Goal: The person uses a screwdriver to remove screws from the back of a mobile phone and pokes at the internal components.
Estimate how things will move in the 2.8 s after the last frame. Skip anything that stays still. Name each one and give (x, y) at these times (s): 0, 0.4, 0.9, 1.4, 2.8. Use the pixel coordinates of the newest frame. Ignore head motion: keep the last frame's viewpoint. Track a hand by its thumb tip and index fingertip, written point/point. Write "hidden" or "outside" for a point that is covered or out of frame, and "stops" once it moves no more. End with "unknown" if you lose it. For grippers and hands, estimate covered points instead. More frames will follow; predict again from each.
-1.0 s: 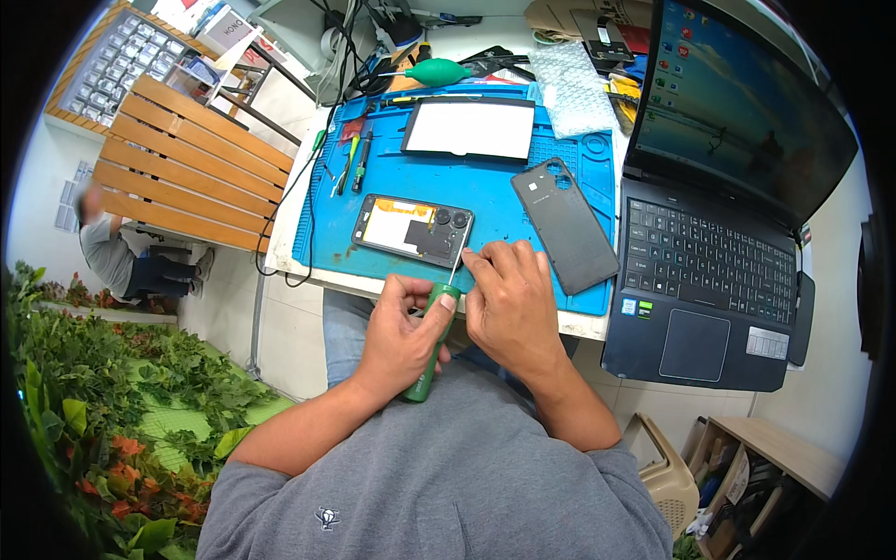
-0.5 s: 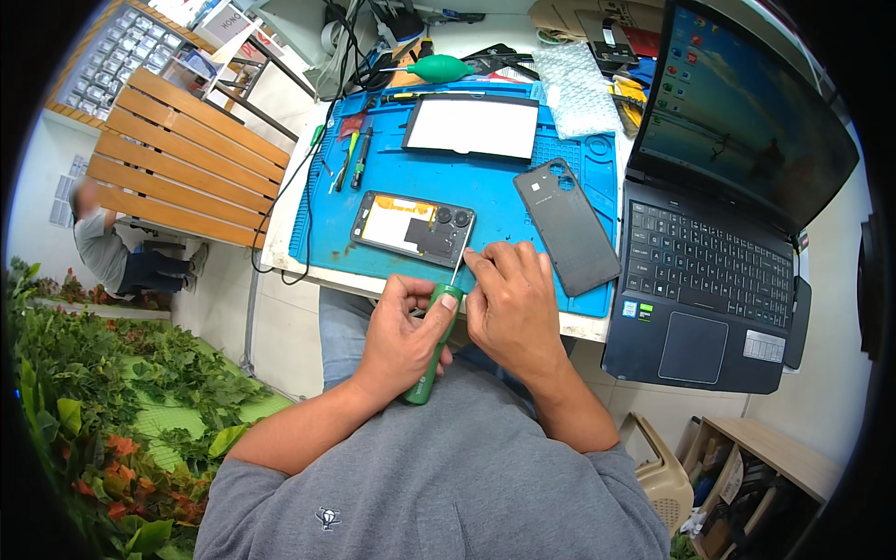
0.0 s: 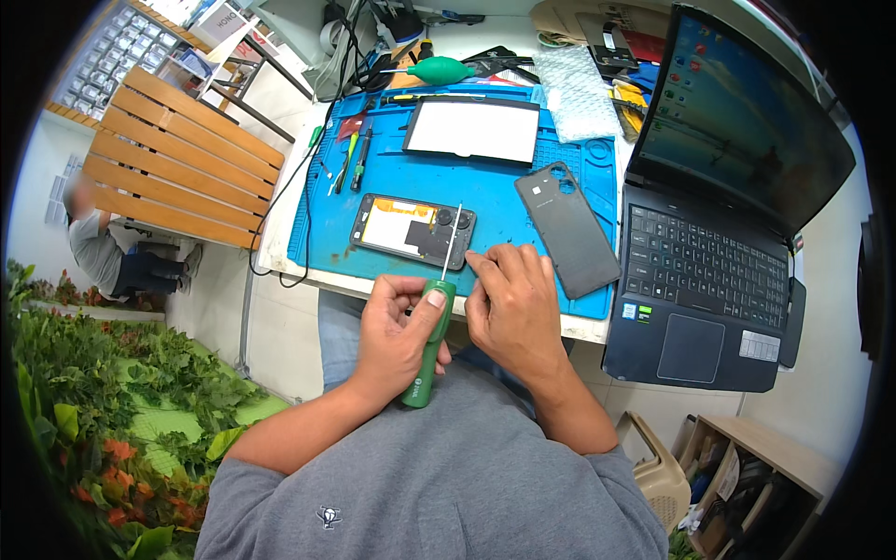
green-handled screwdriver: (435, 322) (400, 324) (369, 319) (315, 244) (373, 254)
left hand: (441, 294)/(426, 289) (392, 342)/(400, 302) (359, 336)/(375, 301) (317, 255)/(316, 230) (366, 272)/(369, 239)
right hand: (478, 288)/(474, 256) (472, 291)/(484, 270) (474, 316)/(490, 324) (460, 280)/(482, 197) (420, 284)/(472, 214)

